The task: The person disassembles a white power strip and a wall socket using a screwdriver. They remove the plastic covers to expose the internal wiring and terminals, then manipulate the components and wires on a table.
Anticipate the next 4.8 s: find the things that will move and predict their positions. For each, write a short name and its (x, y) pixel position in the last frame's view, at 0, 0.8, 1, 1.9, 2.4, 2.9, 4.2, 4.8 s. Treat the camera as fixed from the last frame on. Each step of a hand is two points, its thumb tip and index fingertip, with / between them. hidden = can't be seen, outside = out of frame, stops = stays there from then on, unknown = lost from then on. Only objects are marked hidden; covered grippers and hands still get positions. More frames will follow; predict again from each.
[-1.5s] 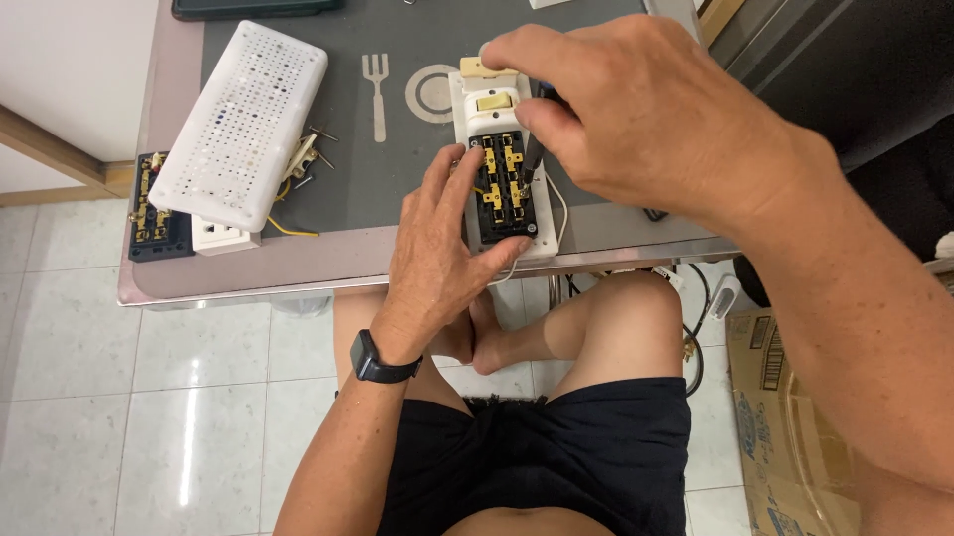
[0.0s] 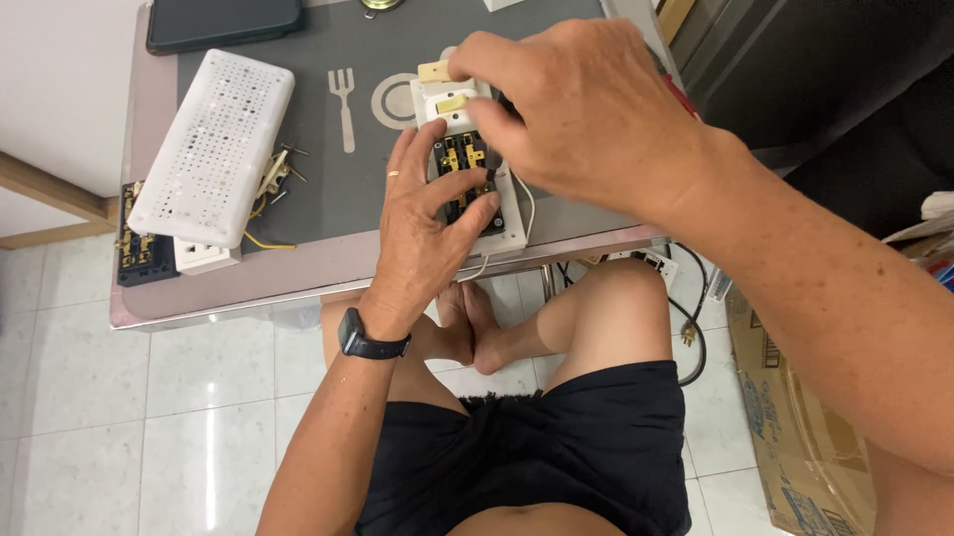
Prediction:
black screwdriver with blue cap: (496, 146) (836, 140) (799, 207) (464, 97) (453, 112) (448, 107) hidden (438, 132)
left hand: (492, 196)/(490, 183) (529, 49)/(512, 59) (580, 65)/(561, 72) (412, 209)/(392, 168) (444, 198)/(411, 148) (442, 198)/(410, 150) (438, 175)/(427, 135) (431, 188)/(443, 159)
right hand: (489, 87)/(472, 77) (871, 126)/(901, 88) (839, 201)/(852, 178) (458, 59)/(436, 25) (456, 64)/(428, 32) (448, 66)/(420, 38) (413, 59)/(423, 69) (425, 72)/(409, 61)

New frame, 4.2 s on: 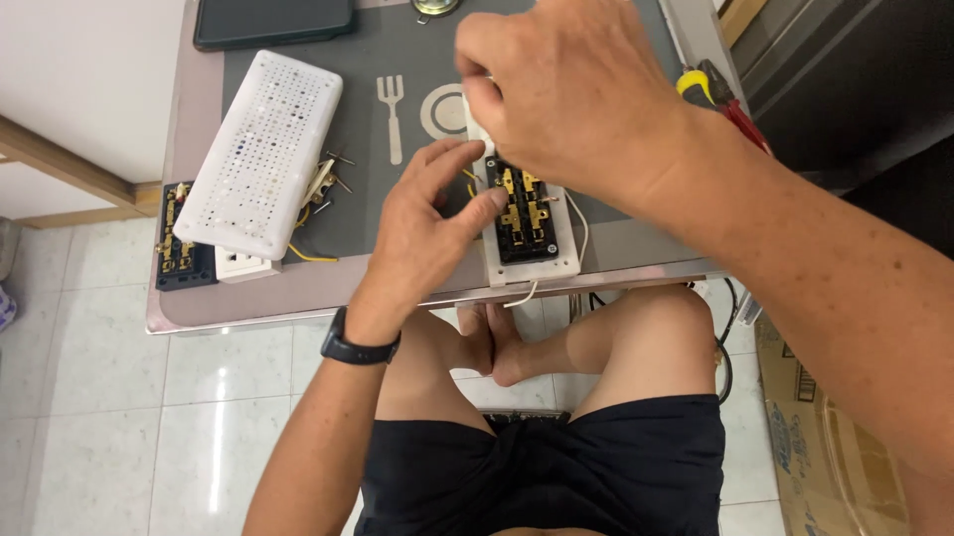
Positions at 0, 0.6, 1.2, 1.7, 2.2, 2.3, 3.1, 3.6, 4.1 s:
black screwdriver with blue cap: hidden (510, 152) (518, 116) outside (616, 400) (606, 404) (599, 400) hidden hidden
left hand: (500, 195)/(489, 150) (487, 205)/(501, 175) (489, 187)/(475, 197) (620, 65)/(560, 84) (634, 89)/(619, 103) (632, 91)/(618, 105) (522, 27)/(520, 36) (585, 7)/outside outside
right hand: (492, 74)/(501, 85) (505, 89)/(487, 76) (518, 87)/(471, 53) outside unknown

